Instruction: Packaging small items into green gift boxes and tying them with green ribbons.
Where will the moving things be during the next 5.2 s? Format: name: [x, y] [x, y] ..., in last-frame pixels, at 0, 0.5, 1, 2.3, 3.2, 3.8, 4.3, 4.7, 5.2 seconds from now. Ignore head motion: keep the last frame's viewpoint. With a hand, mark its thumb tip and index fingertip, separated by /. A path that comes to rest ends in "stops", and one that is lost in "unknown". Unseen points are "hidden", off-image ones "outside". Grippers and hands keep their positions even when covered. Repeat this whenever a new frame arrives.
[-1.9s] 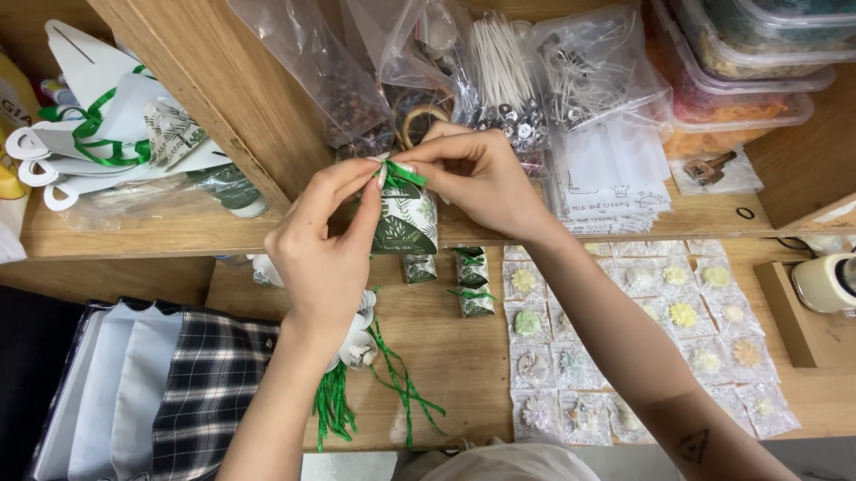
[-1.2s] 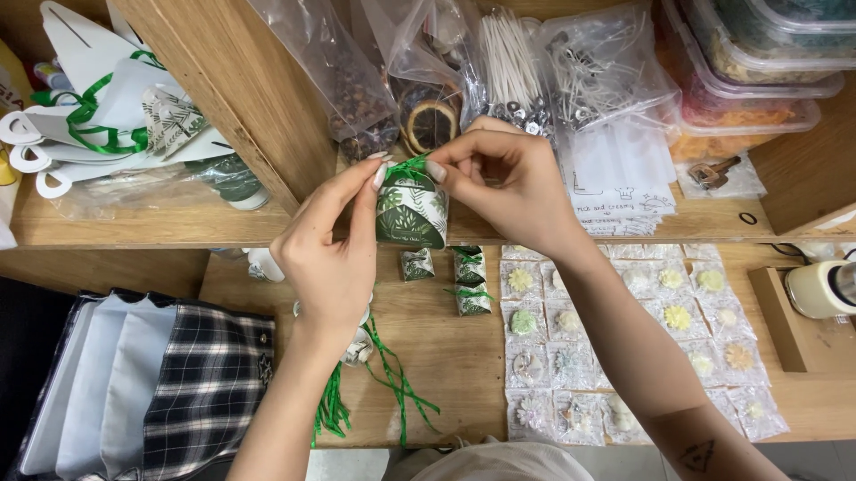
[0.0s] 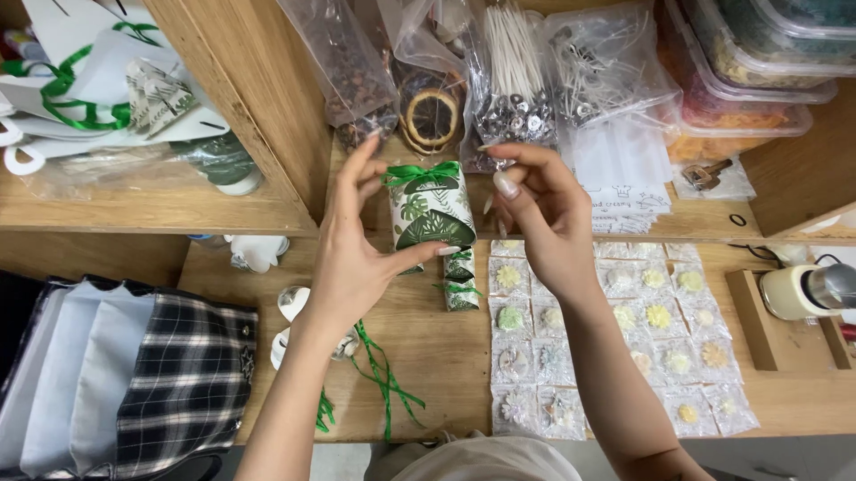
green leaf-print gift box with ribbon bow: [431, 208] [459, 273] [474, 325] [448, 328] [448, 333] stops
left hand: [444, 246]/[372, 135] [479, 315]/[429, 211] [484, 359]/[439, 269] [446, 348]/[443, 314] [453, 335]/[443, 328] [453, 332]/[446, 328] stops
right hand: [498, 188]/[491, 155] [542, 245]/[519, 225] [493, 360]/[498, 262] [473, 315]/[466, 327] [457, 325]/[460, 332] [460, 326]/[463, 331] [458, 325]/[466, 335] [463, 325]/[471, 334] [471, 321]/[476, 330]

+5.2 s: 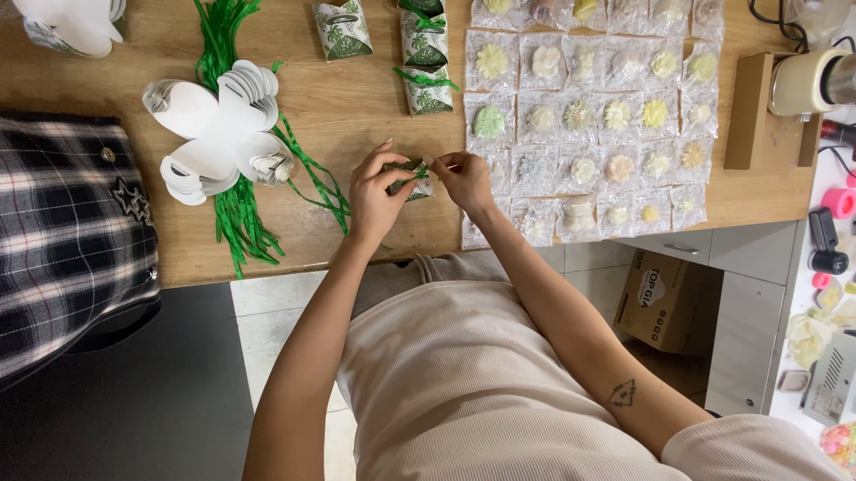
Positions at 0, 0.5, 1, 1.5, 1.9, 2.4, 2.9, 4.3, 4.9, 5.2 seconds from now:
left hand: [417, 182]/[410, 179] [407, 174]/[403, 172] [412, 193]/[397, 169] [409, 191]/[398, 179] [408, 190]/[400, 178] [409, 186]/[401, 180] [409, 188]/[396, 192] [423, 186]/[421, 175] stops
right hand: [432, 161]/[436, 170] [437, 153]/[437, 160] [440, 166]/[443, 162] [433, 166]/[436, 165] [429, 160]/[426, 165] [429, 172]/[433, 176] [437, 172]/[443, 180] [444, 183]/[436, 174] stops

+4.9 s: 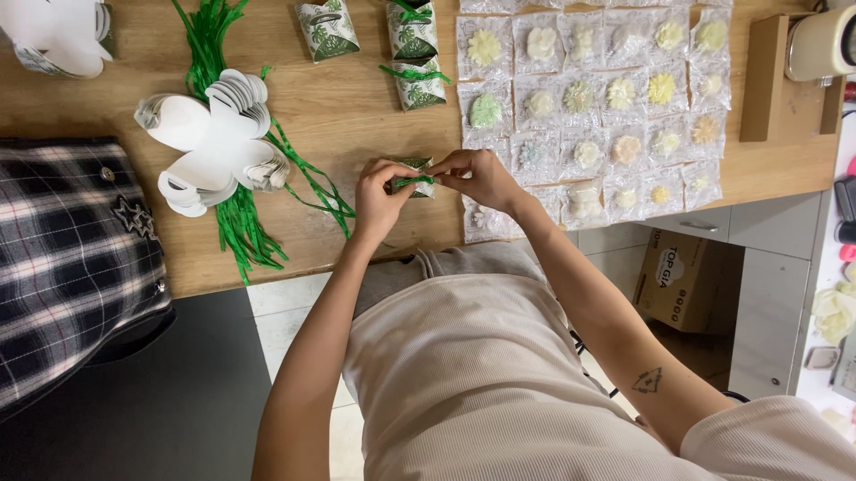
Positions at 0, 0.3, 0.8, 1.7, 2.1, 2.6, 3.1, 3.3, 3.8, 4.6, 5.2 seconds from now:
left hand: [417, 184]/[415, 175] [417, 183]/[416, 174] [416, 183]/[416, 173] [424, 185]/[419, 176] [422, 184]/[418, 177] [422, 183]/[417, 180] [423, 183]/[417, 180] [423, 184]/[417, 180] [413, 192]/[409, 186] [403, 170]/[407, 178] [393, 169]/[395, 175]
right hand: [439, 180]/[427, 172] [438, 182]/[428, 174] [435, 182]/[426, 169] [440, 177]/[435, 171] [438, 178]/[436, 174] [441, 178]/[440, 174] [442, 177]/[443, 174] [443, 176]/[444, 174] [456, 192]/[439, 161] [427, 197]/[421, 174] [434, 178]/[417, 168]

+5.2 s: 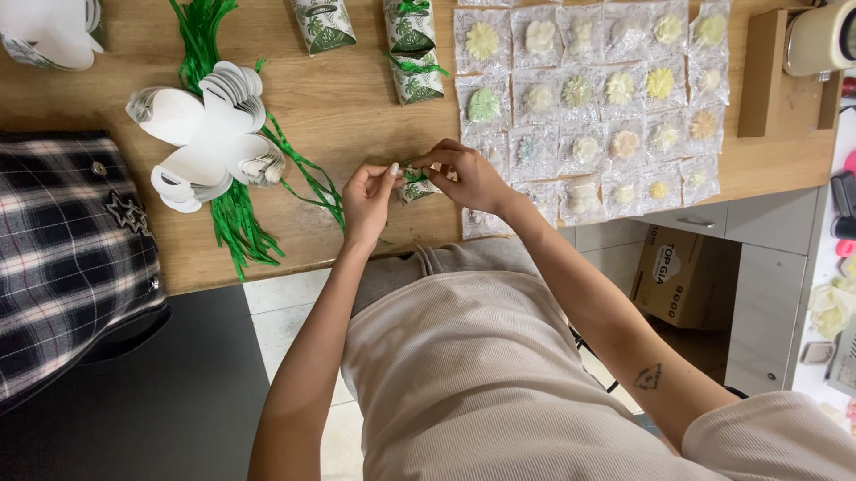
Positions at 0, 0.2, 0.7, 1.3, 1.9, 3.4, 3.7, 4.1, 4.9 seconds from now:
green leaf-print gift box with ribbon bow: [417, 183] [417, 184] [415, 181] [414, 179] [413, 176] [411, 180] [409, 175] [406, 176] [404, 168]
left hand: [393, 168]/[395, 173] [388, 167]/[388, 174] [410, 182]/[409, 181] [411, 183]/[408, 177] [401, 164]/[403, 157] [423, 194]/[412, 158] [424, 188]/[403, 147] [426, 189]/[387, 151] [420, 189]/[403, 174]

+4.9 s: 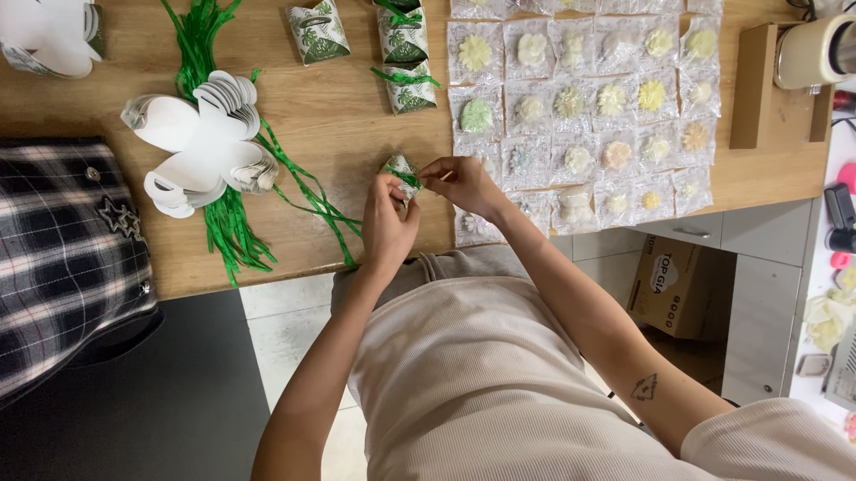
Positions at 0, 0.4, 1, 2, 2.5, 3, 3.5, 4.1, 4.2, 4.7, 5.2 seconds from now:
green leaf-print gift box with ribbon bow: [400, 178] [403, 176] [408, 176] [408, 178] [411, 180] [411, 182] [412, 187] [416, 185] [416, 189] [428, 191] [426, 191]
left hand: [416, 198]/[399, 183] [422, 189]/[407, 187] [415, 188]/[410, 186] [412, 189]/[408, 186] [401, 196]/[390, 162] [416, 194]/[414, 163] [413, 174]/[413, 171] [415, 170]/[410, 171] [417, 171]/[412, 170] [425, 212]/[425, 165] [433, 214]/[409, 170]
right hand: [428, 183]/[423, 176] [432, 185]/[422, 179] [438, 184]/[422, 175] [430, 187]/[427, 181] [436, 194]/[432, 175] [424, 199]/[432, 182] [424, 196]/[434, 187] [433, 195]/[430, 188] [431, 197]/[436, 189] [430, 215]/[439, 171] [432, 211]/[438, 158]

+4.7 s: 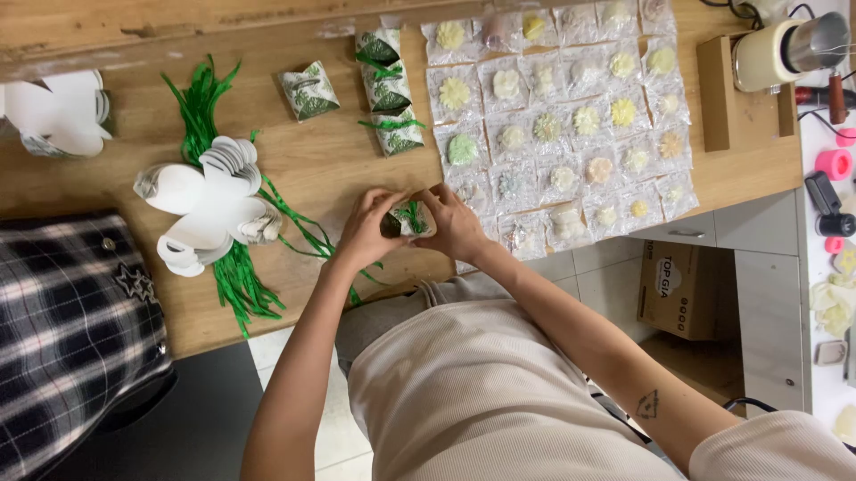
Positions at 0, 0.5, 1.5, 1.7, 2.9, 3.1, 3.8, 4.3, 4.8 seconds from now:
green leaf-print gift box with ribbon bow: [409, 219] [407, 219] [421, 235] [419, 235] [422, 298] stops
left hand: [409, 239]/[404, 195] [418, 240]/[390, 201] [401, 212]/[392, 210] [397, 214]/[395, 212] [399, 283]/[410, 276] [394, 286]/[406, 281] [415, 270]/[416, 272] stops
right hand: [413, 242]/[417, 200] [414, 238]/[415, 187] [419, 274]/[418, 185] [419, 275]/[417, 185] [429, 333]/[421, 255] [429, 332]/[422, 255] [449, 279]/[434, 266] [447, 274]/[434, 268] [447, 276]/[439, 274]

